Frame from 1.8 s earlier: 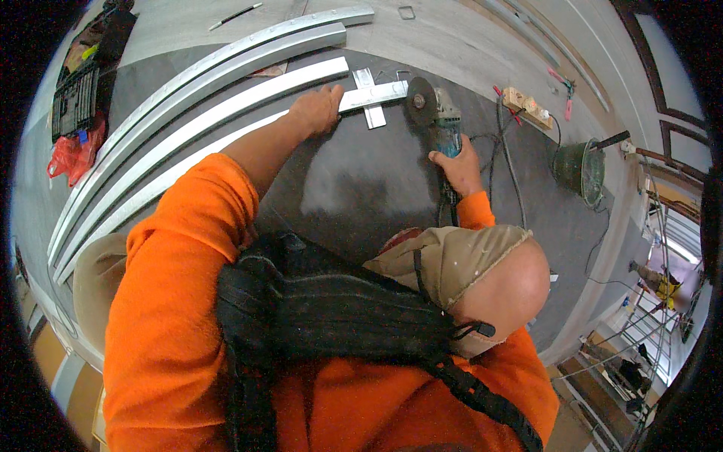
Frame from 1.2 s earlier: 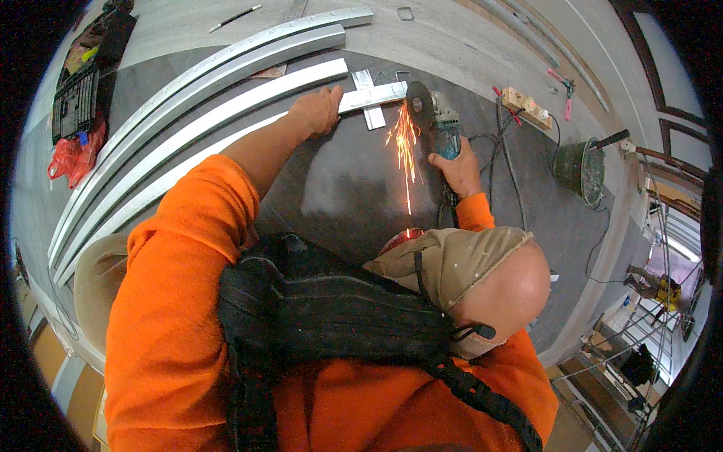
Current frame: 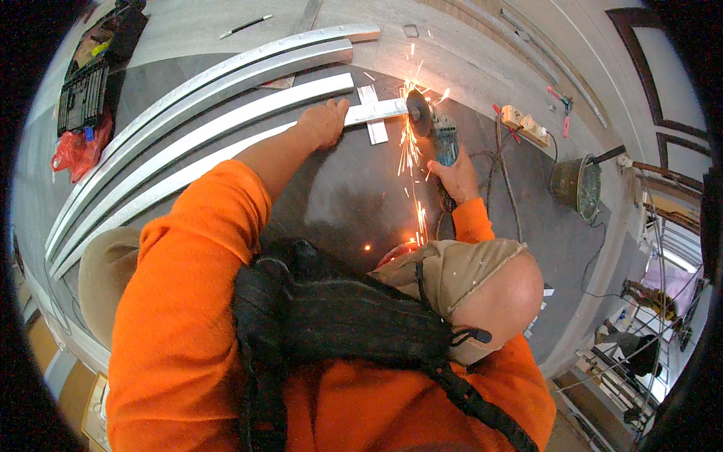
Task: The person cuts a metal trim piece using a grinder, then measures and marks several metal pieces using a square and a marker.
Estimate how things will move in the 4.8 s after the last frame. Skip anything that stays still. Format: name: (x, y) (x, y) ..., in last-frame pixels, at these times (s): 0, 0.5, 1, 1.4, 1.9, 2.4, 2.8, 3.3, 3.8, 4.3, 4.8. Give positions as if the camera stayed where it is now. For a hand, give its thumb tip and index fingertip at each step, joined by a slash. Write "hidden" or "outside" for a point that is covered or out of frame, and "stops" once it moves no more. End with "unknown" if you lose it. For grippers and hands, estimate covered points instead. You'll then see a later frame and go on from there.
right hand: (431, 164)/(449, 145) (431, 157)/(454, 126) (440, 157)/(456, 142) (434, 164)/(454, 149) (430, 165)/(449, 148) (431, 161)/(450, 143) (430, 157)/(451, 130) (426, 152)/(444, 133) (436, 157)/(452, 141) (431, 166)/(449, 149) (426, 162)/(448, 139)

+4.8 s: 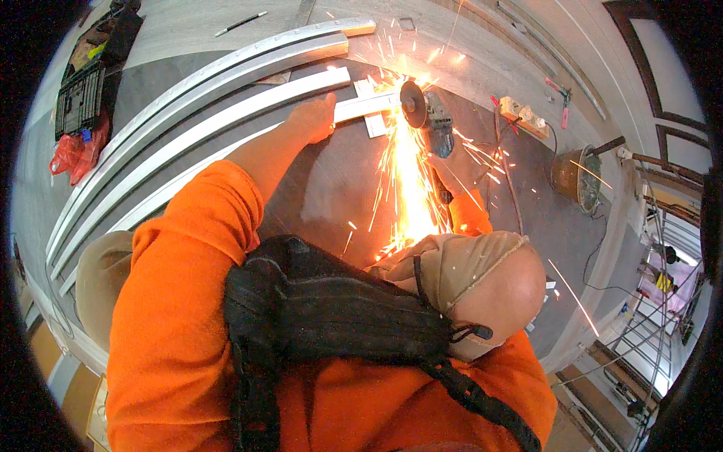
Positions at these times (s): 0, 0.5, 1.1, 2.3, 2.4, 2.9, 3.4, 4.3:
teal angle grinder: (438, 125) (438, 122) (438, 116) (443, 128) (444, 128) (443, 123) (435, 120) (506, 171)
long silver metal bar: (215, 157) (216, 155) (215, 157) (216, 158) (217, 157) (218, 159) (215, 160) (309, 117)
left hand: (330, 129)/(325, 106) (331, 127)/(328, 106) (330, 126)/(329, 106) (334, 133)/(327, 105) (333, 132)/(327, 106) (334, 130)/(328, 106) (331, 131)/(326, 107) (375, 118)/(384, 93)
right hand: (427, 156)/(449, 133) (430, 150)/(449, 132) (427, 146)/(445, 121) (433, 158)/(452, 141) (431, 158)/(451, 140) (431, 151)/(450, 126) (426, 152)/(445, 129) (474, 169)/(476, 164)

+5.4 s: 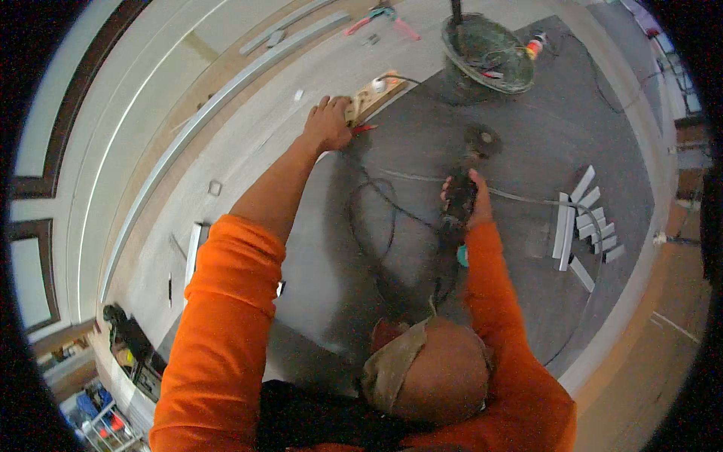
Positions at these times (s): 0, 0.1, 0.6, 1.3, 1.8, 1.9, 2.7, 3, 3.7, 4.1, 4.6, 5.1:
teal angle grinder: (464, 184) (451, 196) (416, 251) (248, 381) stops
long silver metal bar: (250, 310) (253, 306) (253, 306) (255, 381) (260, 373) (260, 373) (260, 373) (260, 373) (260, 373) (260, 373) (260, 373) (253, 380)
long silver metal bar: (247, 305) (247, 305) (247, 305) (247, 305) (247, 305) (247, 305) (247, 305) (247, 305) (247, 305) (247, 305) (219, 369) (218, 377)
long silver metal bar: (214, 312) (214, 312) (214, 312) (214, 312) (219, 348) (228, 338) (186, 390) (186, 390) (186, 390) (186, 390) (200, 374) (205, 376)
long silver metal bar: (191, 258) (191, 258) (191, 258) (191, 258) (202, 356) (203, 368) (184, 380) stops
short silver metal offcut: (280, 289) (280, 289) (280, 289) (280, 289) (280, 289) (280, 289) (280, 289) (280, 289) (280, 289) (280, 289) (256, 272) (256, 297)
black marker with white cap: (169, 289) (169, 289) (169, 289) (169, 289) (169, 289) (169, 289) (218, 295) (220, 307) (250, 333) (255, 332) (276, 268) (279, 303)
left hand: (347, 126)/(346, 98) (306, 144)/(309, 119) (225, 354)/(221, 340) (259, 378)/(247, 368) (214, 329)/(193, 312) (209, 327)/(199, 315) (218, 332)/(222, 326) (218, 352)/(233, 351) (229, 355)/(236, 349) (234, 355)/(242, 345) (232, 348)/(195, 322) (241, 349)/(208, 327)
right hand: (476, 169)/(455, 174) (462, 181)/(451, 187) (461, 192)/(479, 189) (428, 179)/(448, 158) (213, 248)/(197, 247) (218, 268)/(205, 264) (200, 325)/(209, 321) (198, 330)/(210, 334) (248, 345)/(250, 332) (253, 333)/(253, 327) (277, 272)/(271, 271) (293, 310)/(275, 308)

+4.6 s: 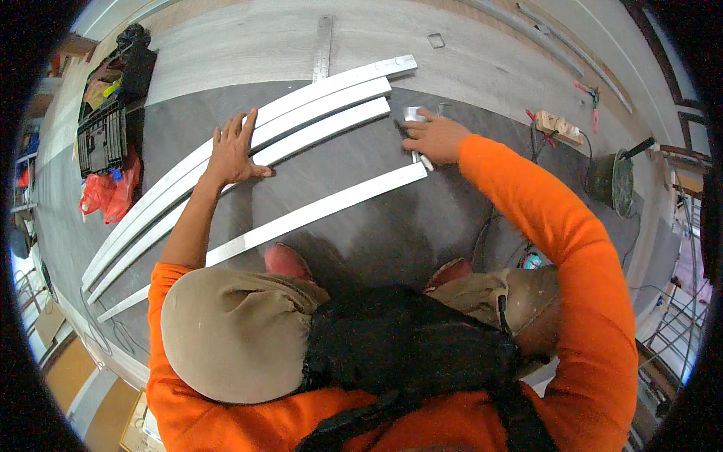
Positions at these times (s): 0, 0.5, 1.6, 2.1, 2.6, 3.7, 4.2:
long silver metal bar: (277, 227) (272, 229) (256, 207) stops
long silver metal bar: (229, 184) (215, 191) (262, 178) stops
long silver metal bar: (203, 173) (210, 180) (230, 173) stops
long silver metal bar: (200, 156) (200, 156) (235, 153) (225, 155) (218, 155) (225, 145) (225, 145)
short silver metal offcut: (416, 131) (441, 155) stops
black marker with white cap: (412, 144) (390, 173) (414, 88) (430, 83) (409, 74) (426, 38) (408, 148)
steel try square with red handle: (321, 64) (321, 64) (318, 83) (312, 81) (318, 66) (234, 78) (382, 128)
left hand: (267, 172)/(257, 110) (281, 182)/(276, 127) (276, 106)/(271, 98) (263, 99)/(261, 93) (324, 85)/(306, 85) (256, 85)/(244, 99) (296, 161)/(282, 146)
right hand: (420, 149)/(411, 142) (406, 191)/(391, 175) (417, 101)/(412, 84) (432, 97)/(424, 81) (419, 90)/(403, 73) (411, 30)/(420, 30) (399, 162)/(399, 154)

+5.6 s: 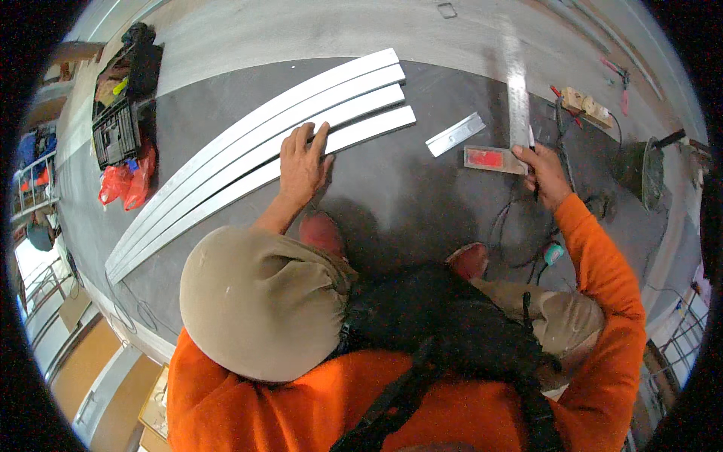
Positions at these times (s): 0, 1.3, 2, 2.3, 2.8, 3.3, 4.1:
long silver metal bar: (243, 165) (243, 165) (243, 165) (243, 165) (236, 171) (250, 149) (250, 149)
long silver metal bar: (234, 149) (232, 142) (224, 143) (215, 149) (237, 146) stops
long silver metal bar: (226, 136) (226, 136) (218, 125) (210, 133) (229, 132) stops
black marker with white cap: (533, 162) (523, 163) (521, 161) (523, 162) (522, 160) (524, 161) (517, 162)
steel try square with red handle: (520, 119) (497, 119) (495, 116) (497, 116) (497, 115) (500, 116) (492, 118)
left hand: (334, 160)/(327, 126) (308, 108)/(303, 94) (299, 90)/(295, 79) (306, 102)/(293, 66) (311, 135)/(305, 120) (331, 155)/(325, 131) (343, 134)/(331, 85)
right hand: (517, 150)/(517, 156) (504, 154)/(504, 160) (501, 151)/(502, 157) (503, 152)/(504, 158) (504, 148)/(504, 155) (503, 149)/(503, 154) (496, 153)/(498, 160)

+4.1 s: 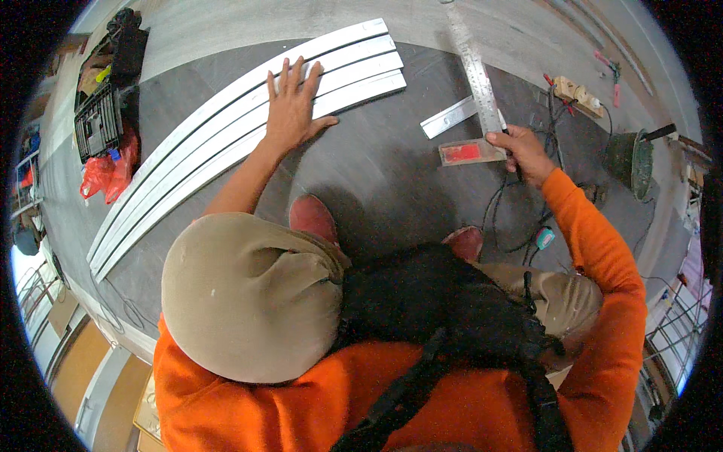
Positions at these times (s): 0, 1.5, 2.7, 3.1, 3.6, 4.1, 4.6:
long silver metal bar: (244, 147) (255, 141) (244, 143) (253, 130) stops
long silver metal bar: (234, 131) (234, 131) (239, 127) (249, 116) (237, 124) stops
long silver metal bar: (224, 119) (224, 119) (231, 110) (242, 102) (229, 110) stops
long silver metal bar: (215, 105) (215, 105) (222, 98) (232, 90) (222, 98) stops
black marker with white cap: (509, 145) (466, 162) (473, 119) (451, 121) (454, 122) (382, 150) (462, 98)
steel try square with red handle: (485, 102) (430, 110) (446, 84) (422, 87) (425, 84) (364, 87) (328, 67)
left hand: (332, 117)/(322, 66) (378, 117)/(375, 107) (346, 114)/(326, 47) (348, 113)/(327, 51) (348, 112)/(329, 53) (370, 96)/(357, 103) (309, 81)/(327, 57)
right hand: (489, 136)/(490, 143) (440, 147)/(439, 153) (452, 111)/(451, 116) (429, 117)/(432, 122) (434, 113)/(436, 119) (359, 141)/(358, 149) (465, 72)/(449, 97)

